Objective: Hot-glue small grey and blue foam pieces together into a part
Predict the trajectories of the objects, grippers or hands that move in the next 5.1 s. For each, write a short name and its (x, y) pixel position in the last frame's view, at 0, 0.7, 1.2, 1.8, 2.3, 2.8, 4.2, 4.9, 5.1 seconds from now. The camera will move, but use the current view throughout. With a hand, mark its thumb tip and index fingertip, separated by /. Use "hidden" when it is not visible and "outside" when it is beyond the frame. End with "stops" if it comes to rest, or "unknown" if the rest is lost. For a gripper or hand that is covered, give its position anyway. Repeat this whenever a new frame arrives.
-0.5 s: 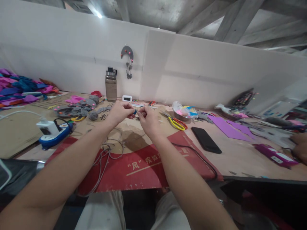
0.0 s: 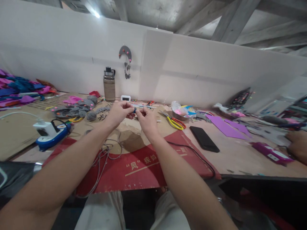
right hand: (137, 110)/(137, 115) (139, 110)/(138, 112) (139, 111)/(138, 113) (138, 111)/(138, 110) (138, 110)/(139, 113) (138, 110)/(140, 111) (140, 112)/(141, 113) (138, 112)/(139, 109) (138, 111)/(140, 107)

